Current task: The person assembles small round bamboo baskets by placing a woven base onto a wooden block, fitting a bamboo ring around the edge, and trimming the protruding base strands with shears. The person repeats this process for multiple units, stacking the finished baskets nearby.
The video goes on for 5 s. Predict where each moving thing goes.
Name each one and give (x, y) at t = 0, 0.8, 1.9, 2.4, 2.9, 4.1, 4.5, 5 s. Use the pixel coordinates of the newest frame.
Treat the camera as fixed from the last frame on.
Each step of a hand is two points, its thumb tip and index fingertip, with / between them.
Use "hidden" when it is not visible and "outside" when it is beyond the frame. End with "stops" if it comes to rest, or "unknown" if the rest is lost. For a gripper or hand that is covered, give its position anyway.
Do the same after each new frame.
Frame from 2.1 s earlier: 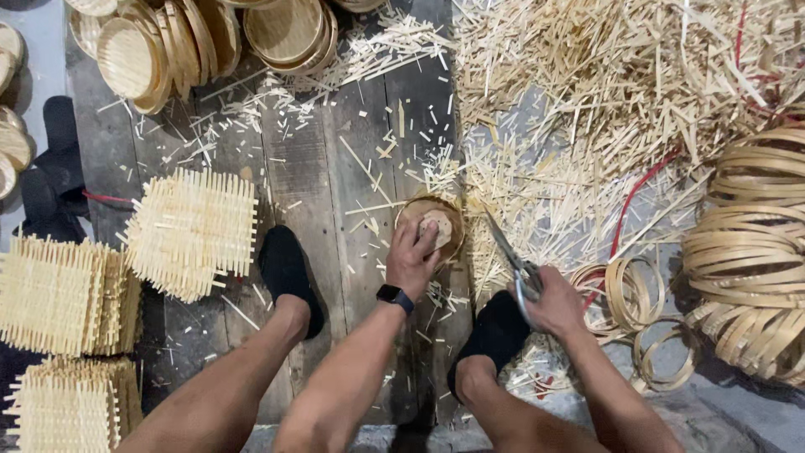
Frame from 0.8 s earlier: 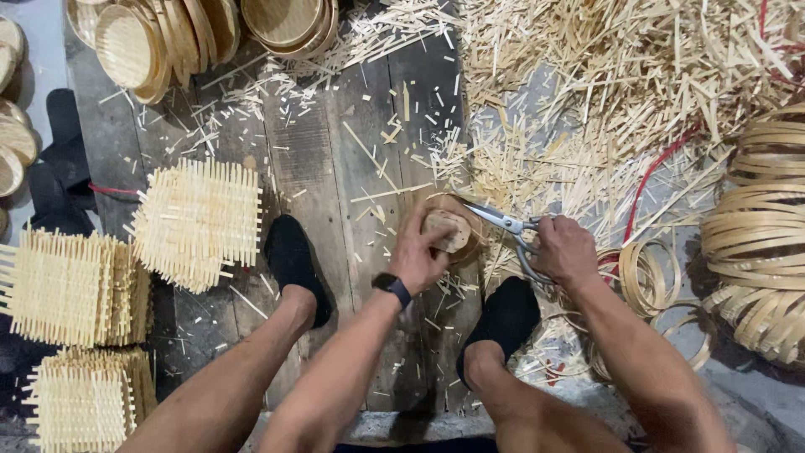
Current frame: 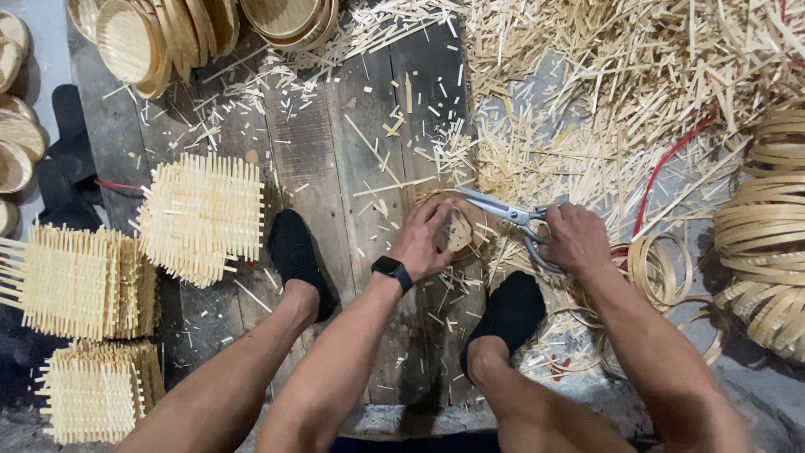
grey-handled metal shears: (519, 218) (514, 218) (520, 227) (521, 223) (554, 204) (558, 193) stops
round wooden block with knob: (450, 228) (455, 225) (444, 227) (445, 223) (449, 226) (451, 245) (449, 242) (447, 233)
small round bamboo basket: (448, 225) (451, 225) (441, 226) (442, 223) (448, 223) (450, 243) (446, 241) (445, 232)
left hand: (450, 254)/(450, 198) (450, 244)/(442, 205) (456, 257)/(462, 226) (455, 257)/(464, 234) (435, 217)/(426, 199) (424, 261)/(432, 255) (425, 257)/(431, 257) (432, 254)/(431, 246)
right hand: (541, 233)/(556, 221) (528, 240)/(552, 221) (526, 245)/(551, 231) (535, 241)/(553, 226) (551, 233)/(575, 224) (483, 258)/(482, 261) (477, 254)/(480, 255) (473, 248)/(477, 249)

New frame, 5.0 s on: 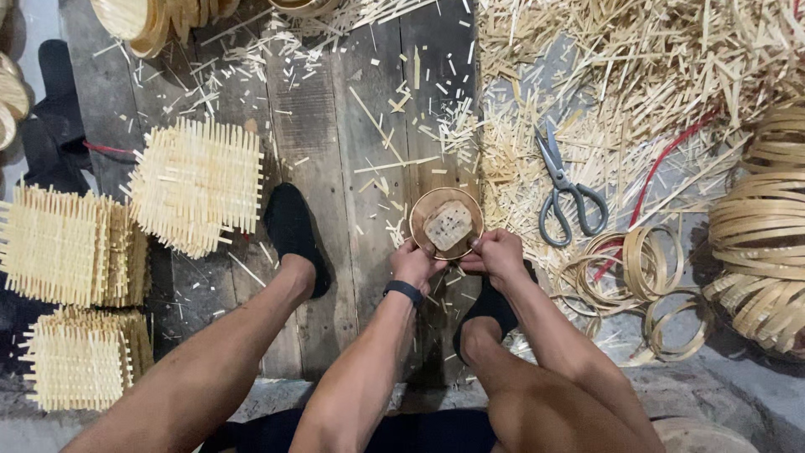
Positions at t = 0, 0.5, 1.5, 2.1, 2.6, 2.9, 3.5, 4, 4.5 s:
round wooden block with knob: (448, 225) (470, 244) (504, 249) (461, 235) (445, 220) (438, 218) hidden hidden hidden
small round bamboo basket: (445, 224) (452, 232) (411, 232) hidden hidden hidden hidden hidden hidden
woven bamboo base: (196, 182) (196, 182) (196, 182) (196, 182) (200, 181) (238, 137) (443, 222) (444, 220) (445, 228)
left hand: (432, 246)/(431, 238) (454, 227)/(450, 216) (395, 196)/(393, 190) (438, 221)/(435, 217) (279, 190)/(224, 162) (284, 193)/(273, 162) (413, 230)/(389, 210) (409, 221)/(395, 212) (381, 198)/(341, 179)
right hand: (473, 241)/(477, 242) (457, 254)/(471, 245) (517, 245)/(513, 243) (491, 221)/(465, 225) (474, 228)/(468, 231) (485, 219)/(475, 223) (472, 226)/(477, 215) (594, 227)/(610, 219) (655, 279)/(662, 282)

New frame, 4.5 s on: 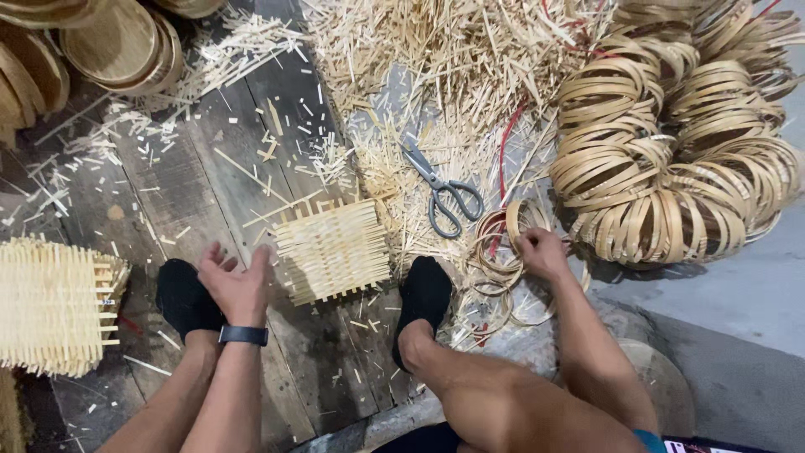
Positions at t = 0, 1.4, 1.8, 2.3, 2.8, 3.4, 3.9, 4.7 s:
thin bamboo ring: (530, 224) (336, 269) (329, 212) (343, 239) (338, 244) (342, 244) (341, 251) (340, 242)
left hand: (263, 249)/(215, 244) (285, 225)/(295, 242) (279, 218)/(279, 208) (295, 236)/(300, 233) (300, 248)/(297, 241) (305, 249)/(299, 241) (304, 243)/(299, 244) (332, 205)/(330, 206)
right hand: (517, 239)/(523, 240) (366, 201)/(363, 215) (345, 230)/(341, 219) (381, 220)/(381, 215) (371, 229)/(371, 218) (372, 231)/(374, 221) (375, 229)/(377, 221) (361, 236)/(369, 234)

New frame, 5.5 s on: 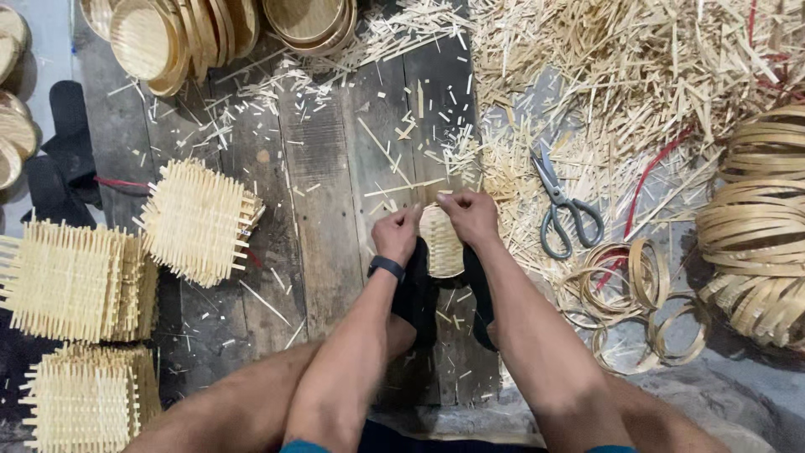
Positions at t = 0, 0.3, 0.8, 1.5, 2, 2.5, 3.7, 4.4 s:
grey-handled metal shears: (558, 199) (558, 199) (552, 202) (528, 258) (514, 242) (517, 228) stops
woven bamboo base: (440, 239) (441, 245) (462, 238) (456, 217) (457, 225) (461, 226) (459, 231) (460, 234)
thin bamboo ring: (440, 239) (441, 242) (455, 234) (448, 219) (452, 227) (454, 228) (453, 234) (453, 237)
left hand: (417, 208)/(412, 216) (422, 220)/(416, 218) (453, 268)/(460, 261) (460, 242)/(451, 204) (465, 253)/(459, 213) (445, 244)/(472, 222) (463, 260)/(448, 219) (449, 258)/(453, 217)
right hand: (441, 200)/(448, 205) (507, 180)/(506, 180) (569, 251)/(587, 233) (529, 275)/(546, 267) (532, 261)/(545, 249) (528, 246)/(546, 227) (538, 239)/(543, 225) (537, 243)/(547, 232)

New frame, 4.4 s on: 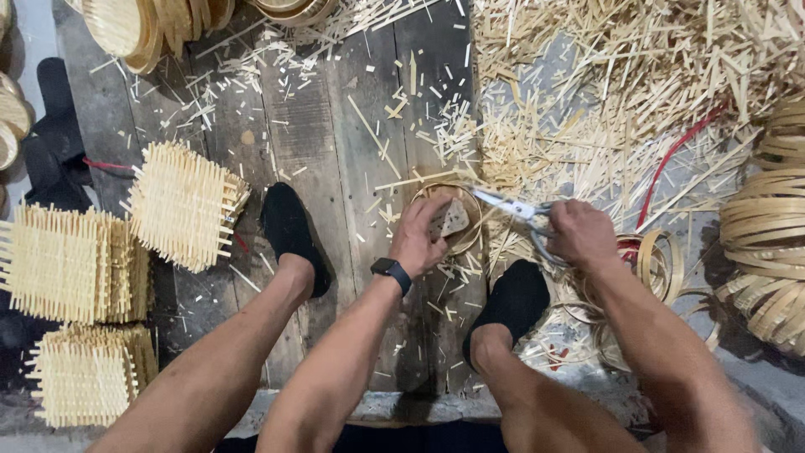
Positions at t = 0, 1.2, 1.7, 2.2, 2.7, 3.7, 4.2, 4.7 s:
grey-handled metal shears: (523, 211) (515, 213) (564, 197) (567, 185) stops
round wooden block with knob: (452, 218) (452, 225) (449, 226) (469, 258) (463, 238) (473, 244) (486, 251) (469, 243)
woven bamboo base: (448, 218) (447, 222) (448, 222) (463, 246) (458, 241) (454, 231) (377, 186) hidden
thin bamboo ring: (448, 218) (447, 222) (448, 222) (463, 244) (458, 241) (454, 231) (377, 186) hidden
left hand: (443, 240)/(447, 196) (465, 246)/(471, 209) (430, 211)/(417, 189) (451, 226)/(446, 218) (429, 226)/(432, 222) (463, 227)/(462, 216) (340, 141)/(354, 139) (437, 215)/(438, 227)
right hand: (547, 227)/(559, 215) (529, 236)/(550, 219) (567, 230)/(582, 214) (488, 234)/(486, 228) (495, 242)/(490, 246) (465, 255)/(474, 246) (499, 256)/(493, 244) (490, 245)/(472, 241)

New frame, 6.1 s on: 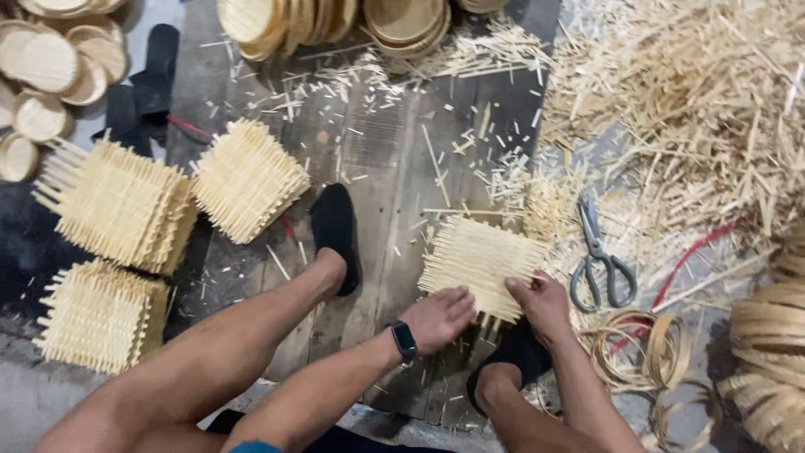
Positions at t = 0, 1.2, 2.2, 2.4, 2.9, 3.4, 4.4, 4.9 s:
woven bamboo base: (484, 268) (458, 252) (469, 277) stops
thin bamboo ring: hidden hidden (572, 323) (535, 312) (511, 299) (502, 297) (475, 250) (474, 254)
left hand: (463, 315)/(479, 298) (431, 248)/(419, 231) (539, 252)/(542, 277) (506, 250)/(504, 272) (490, 242)/(471, 259) (481, 237)/(467, 249) (443, 236)/(440, 227) (443, 240)/(439, 231)
right hand: (509, 280)/(511, 273) (626, 297)/(648, 298) (640, 292)/(608, 299) (595, 269)/(580, 293) (565, 256)/(574, 284) (550, 248)/(559, 278) (511, 252)/(520, 245) (510, 255)/(518, 249)

